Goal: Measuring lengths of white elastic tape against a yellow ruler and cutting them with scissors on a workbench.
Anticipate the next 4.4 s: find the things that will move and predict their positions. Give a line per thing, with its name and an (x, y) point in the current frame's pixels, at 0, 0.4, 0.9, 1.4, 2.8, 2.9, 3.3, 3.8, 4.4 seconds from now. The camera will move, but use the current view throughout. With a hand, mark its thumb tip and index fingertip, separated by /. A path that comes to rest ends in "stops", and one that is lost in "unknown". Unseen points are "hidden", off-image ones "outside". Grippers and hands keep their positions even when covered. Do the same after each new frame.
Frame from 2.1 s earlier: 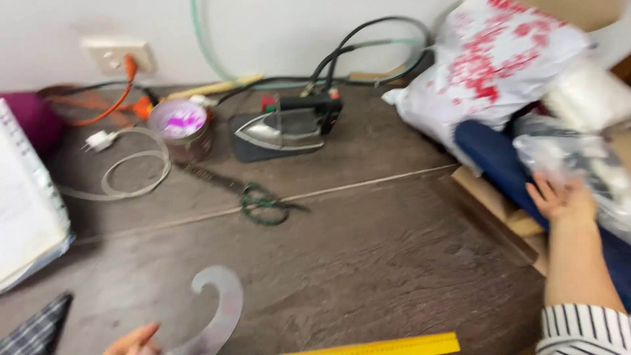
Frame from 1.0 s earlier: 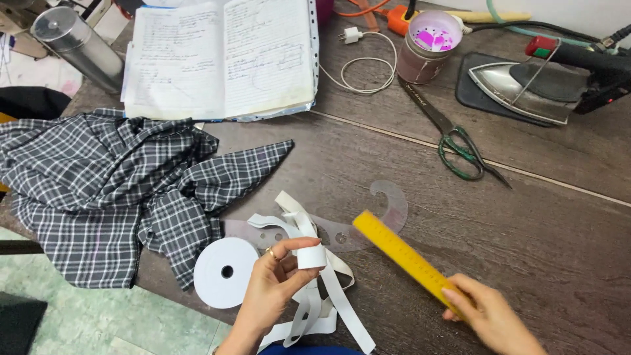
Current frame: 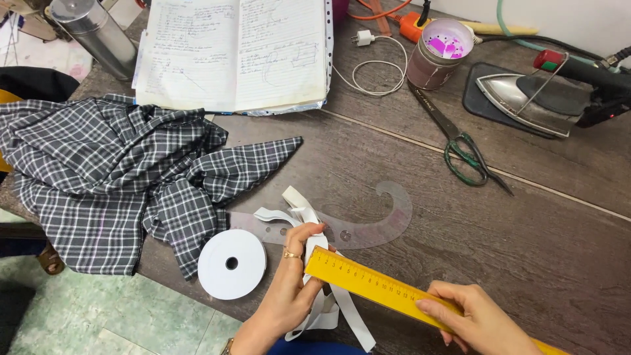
yellow ruler: (458, 318) (460, 318) (458, 317) (456, 317) (508, 258) (503, 255) (552, 215) stops
small roll of white elastic tape: (315, 246) (317, 250) (317, 251) (317, 252) (296, 323) (307, 313) (350, 252) (342, 190) (338, 212)
bunch of loose white elastic strips: (320, 286) (320, 286) (320, 286) (320, 286) (320, 286) (320, 286) (341, 213) (386, 142) (376, 150)
clear French curve ruler: (335, 235) (335, 235) (335, 235) (335, 235) (335, 235) (335, 235) (335, 235) (309, 202) (319, 195)
left hand: (320, 272)/(324, 229) (321, 278)/(330, 236) (324, 281)/(329, 239) (324, 281)/(331, 239) (304, 325)/(299, 322) (320, 319)/(315, 321) (361, 247)/(362, 250) (352, 188)/(354, 177) (327, 193)/(352, 196)
right hand: (418, 305)/(436, 322) (421, 306)/(443, 323) (418, 304)/(437, 321) (416, 304)/(435, 321) (493, 240)/(499, 236) (489, 235)/(495, 225) (362, 285)/(366, 250) (404, 178)/(406, 155) (358, 222)/(358, 226)

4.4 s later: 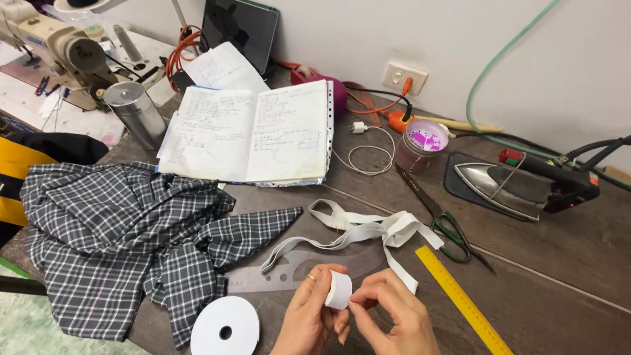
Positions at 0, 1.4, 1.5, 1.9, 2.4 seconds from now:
small roll of white elastic tape: (337, 290) (357, 307) stops
left hand: (327, 271)/(349, 274) (352, 302)/(365, 288) (352, 302)/(364, 288) (349, 295)/(364, 289) (355, 303)/(362, 290)
right hand: (355, 302)/(354, 306) (382, 325)/(383, 323) (385, 324)/(386, 325) (378, 318)/(375, 312) (376, 320)/(378, 323)

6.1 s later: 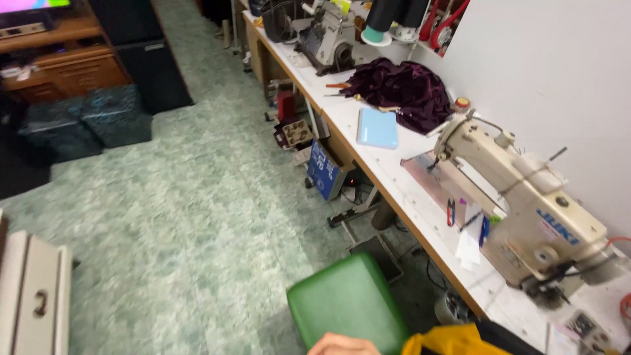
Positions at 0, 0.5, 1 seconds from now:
right hand: (336, 354)/(320, 354) (258, 164)/(256, 170) (323, 86)/(322, 91)

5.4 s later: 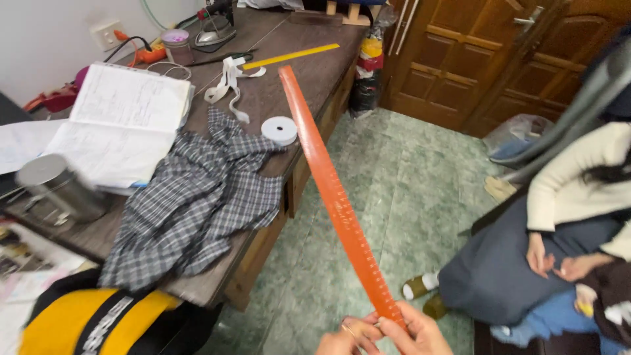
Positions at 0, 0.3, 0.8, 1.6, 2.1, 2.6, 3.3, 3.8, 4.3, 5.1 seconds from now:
small roll of white elastic tape: hidden (345, 210) (313, 94) (317, 23) (312, 19) (277, 4) (267, 42) (274, 47) (238, 2) (260, 41)
orange curved ruler: (333, 197) (385, 127) (344, 58) (295, 31) (302, 14) (302, 14) (302, 14) (302, 14) (292, 47) (291, 41)
left hand: (372, 349)/(372, 336) (347, 184)/(347, 187) (319, 88)/(307, 79) (317, 22)/(306, 13) (317, 25)/(311, 22) (246, 31)/(243, 25) (299, 30)/(289, 30) (299, 31)/(293, 34) outside (282, 41)/(280, 40)
right hand: (382, 318)/(372, 318) (428, 188)/(426, 191) (378, 89)/(373, 86) (325, 37)/(319, 35) (315, 10)/(317, 12) outside (301, 34)/(296, 39) (299, 33)/(300, 37) (327, 50)/(324, 46) (312, 30)/(309, 34)

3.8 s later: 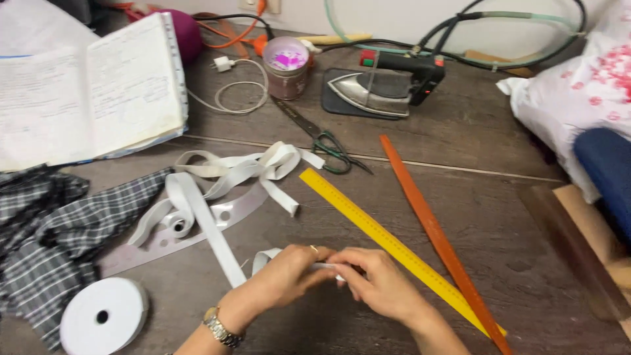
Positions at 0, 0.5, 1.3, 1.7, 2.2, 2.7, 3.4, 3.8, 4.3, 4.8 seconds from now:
small roll of white elastic tape: (217, 242) (185, 127) (218, 204) (204, 207) (218, 222) (231, 227) (233, 231) (308, 227) (287, 205) (294, 165)
orange curved ruler: (439, 237) (433, 223) (260, 271) (231, 258) (261, 257) (277, 330) (272, 332) (282, 295) (369, 238) (353, 259)
left hand: (329, 271)/(333, 254) (96, 18)/(92, 5) (276, 243)/(287, 233) (281, 236)/(289, 230) (307, 217)/(309, 223) (334, 228)/(341, 234) (333, 229)/(346, 229) (297, 238)/(292, 241) (218, 211)/(200, 215) (228, 160)/(236, 156)
right hand: (340, 268)/(335, 274) (465, 305)/(479, 291) (370, 299)/(368, 289) (362, 279)/(352, 267) (409, 231)/(404, 220) (343, 246)/(343, 215) (344, 247)/(345, 222) (405, 217)/(410, 196) (507, 213)/(517, 204) (510, 209)/(516, 197)

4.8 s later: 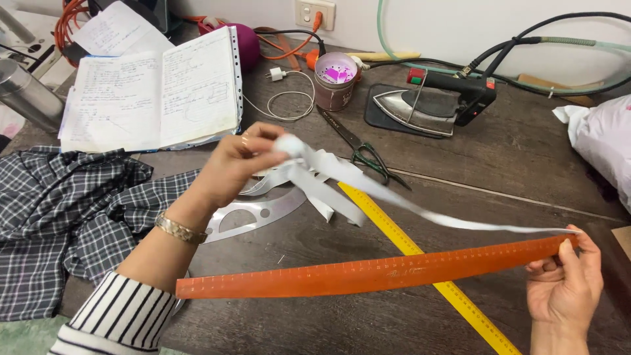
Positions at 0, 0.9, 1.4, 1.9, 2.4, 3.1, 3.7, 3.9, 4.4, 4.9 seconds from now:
small roll of white elastic tape: (340, 173) (335, 189) (333, 192) (332, 182) (273, 182) (286, 179) (268, 178) (276, 176) (313, 199) (306, 215)
orange curved ruler: (385, 273) (401, 249) (407, 233) (407, 234) (431, 231) (426, 227) (416, 223) (416, 218) (419, 220) (410, 225)
left hand: (285, 161)/(292, 158) (258, 153)/(228, 162) (242, 184)/(226, 185) (245, 141)/(205, 150) (248, 175)/(223, 187) (283, 189)/(273, 204) (316, 203)/(301, 220) (311, 206)/(308, 215) (306, 221)/(330, 228) (354, 281)/(370, 285)
right hand: (564, 243)/(571, 231) (577, 248)/(588, 242) (598, 253)/(609, 245) (601, 250)/(615, 241) (598, 262)/(612, 257) (584, 260)/(601, 261) (578, 253)/(600, 247) (590, 253)/(612, 249) (590, 254)/(614, 247) (554, 251)/(577, 243)

